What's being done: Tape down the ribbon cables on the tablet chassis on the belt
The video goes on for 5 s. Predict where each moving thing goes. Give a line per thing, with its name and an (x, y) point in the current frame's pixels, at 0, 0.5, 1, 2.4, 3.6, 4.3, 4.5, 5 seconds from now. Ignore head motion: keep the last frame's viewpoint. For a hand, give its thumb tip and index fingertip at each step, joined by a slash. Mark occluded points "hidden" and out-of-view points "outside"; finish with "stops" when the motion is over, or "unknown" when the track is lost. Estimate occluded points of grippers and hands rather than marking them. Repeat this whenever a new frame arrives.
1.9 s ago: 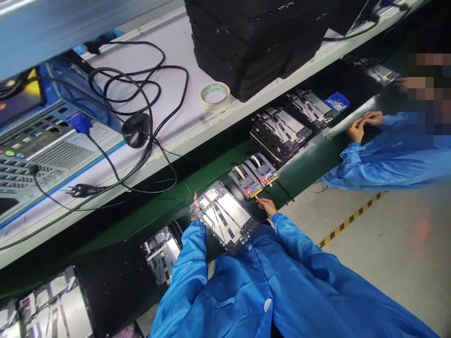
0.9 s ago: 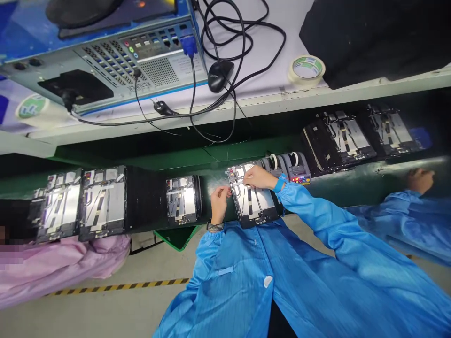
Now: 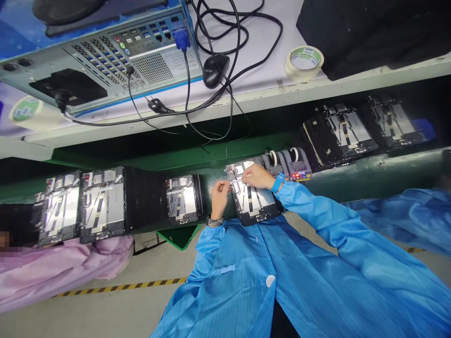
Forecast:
strip of white tape: (237, 178) (237, 178) (236, 179) (246, 181) (244, 178) stops
left hand: (229, 182)/(229, 185) (230, 182)/(230, 185) (233, 183)/(230, 184) (256, 202)/(259, 190) (255, 201)/(257, 188) (256, 202)/(258, 191) (235, 197)/(237, 192) (229, 183)/(230, 185)
right hand: (244, 180)/(245, 183) (244, 180)/(245, 184) (244, 179)/(244, 183) (252, 179)/(254, 181) (250, 176)/(255, 179) (244, 169)/(251, 171) (245, 171)/(252, 175) (248, 174)/(254, 179)

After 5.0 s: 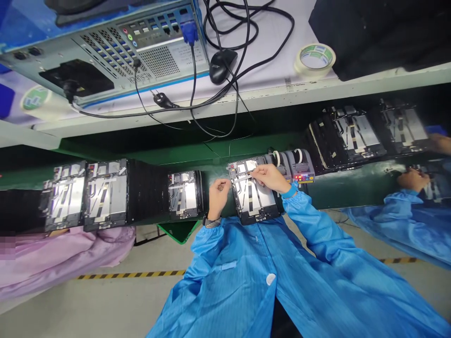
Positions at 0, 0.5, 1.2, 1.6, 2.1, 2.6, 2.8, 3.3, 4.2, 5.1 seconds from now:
left hand: (230, 181)/(231, 183) (228, 179)/(231, 181) (233, 180)/(232, 181) (235, 180)/(232, 181) (236, 181)/(231, 181) (234, 181)/(230, 181) (234, 182)/(231, 176) (234, 188)/(232, 180) (260, 205)/(260, 187) (231, 183)/(229, 176)
right hand: (250, 173)/(256, 179) (250, 172)/(256, 178) (248, 172)/(254, 180) (248, 173)/(254, 180) (249, 176)/(254, 183) (249, 176)/(254, 182) (248, 176)/(252, 181) (252, 175)/(255, 180) (253, 174)/(255, 178) (241, 178)/(244, 183)

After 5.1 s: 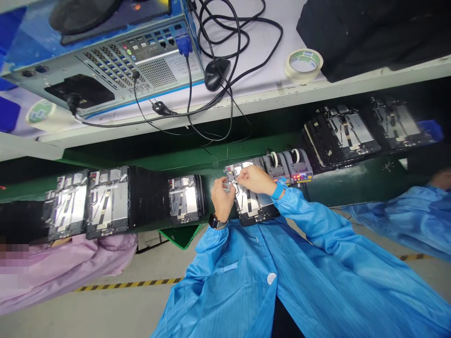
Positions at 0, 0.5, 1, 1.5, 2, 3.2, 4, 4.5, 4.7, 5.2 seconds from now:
strip of white tape: hidden hidden hidden hidden hidden (309, 184) (310, 157) (260, 137) (259, 137) (245, 149)
left hand: (230, 185)/(227, 178) (232, 185)/(228, 175) (232, 185)/(228, 175) (232, 185)/(228, 176) (234, 181)/(225, 177) (247, 178)/(221, 160) (264, 169)/(252, 150) (257, 168)/(249, 155) stops
right hand: (239, 180)/(242, 184) (248, 179)/(249, 183) (253, 177)/(255, 181) (252, 176)/(255, 178) (271, 173)/(278, 179) (305, 186)/(308, 188) (292, 171)/(307, 162) (259, 166)/(260, 139) (260, 164)/(260, 140) (258, 168)/(247, 153)

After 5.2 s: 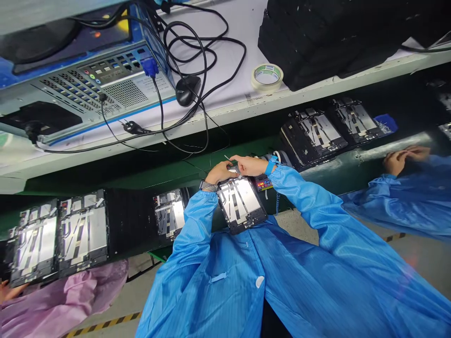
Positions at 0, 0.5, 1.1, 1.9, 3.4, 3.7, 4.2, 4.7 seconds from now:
strip of white tape: (227, 158) (224, 156) (249, 149) (209, 180) (204, 179) (210, 173) (216, 188) (215, 188)
right hand: (241, 175)/(229, 162) (240, 176)/(227, 159) (248, 164)/(250, 152) (221, 188)/(213, 181) (218, 181)/(208, 179) (220, 186)/(214, 178) (223, 191)/(218, 188) (223, 186)/(217, 187)

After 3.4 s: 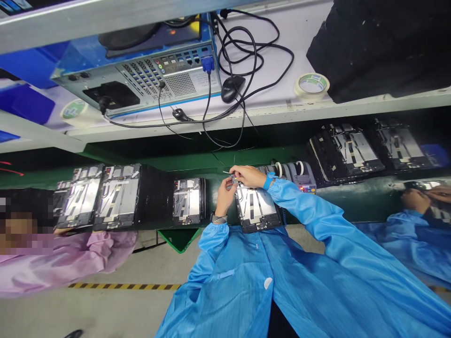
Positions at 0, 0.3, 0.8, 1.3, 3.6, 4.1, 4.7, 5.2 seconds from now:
tablet chassis with ribbon cables: (256, 200) (257, 199) (253, 199) (253, 200) (188, 203) (187, 201) stops
strip of white tape: (227, 173) (234, 168) (237, 183) (236, 184) hidden hidden hidden hidden
right hand: (239, 178)/(230, 174) (241, 182)/(237, 173) (244, 188)/(239, 184) (245, 183)/(239, 183) (187, 212)/(197, 201) (189, 208)/(194, 200) (191, 207)/(194, 200) (300, 196)/(299, 199)

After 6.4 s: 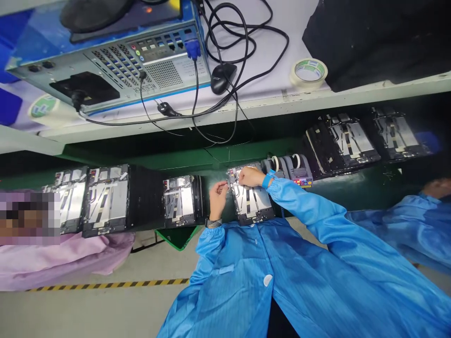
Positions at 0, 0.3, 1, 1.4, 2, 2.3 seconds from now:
strip of white tape: (235, 181) (235, 182) (235, 182) (239, 180) (245, 183) (245, 184)
left hand: (227, 185)/(227, 183) (230, 185)/(229, 183) (233, 185)/(229, 183) (234, 186)/(229, 181) (258, 209)/(259, 194) (257, 208)/(257, 193)
right hand: (241, 183)/(241, 185) (241, 182)/(242, 186) (241, 183)/(242, 186) (245, 183)/(246, 184) (251, 181)/(253, 184) (252, 181)/(253, 184)

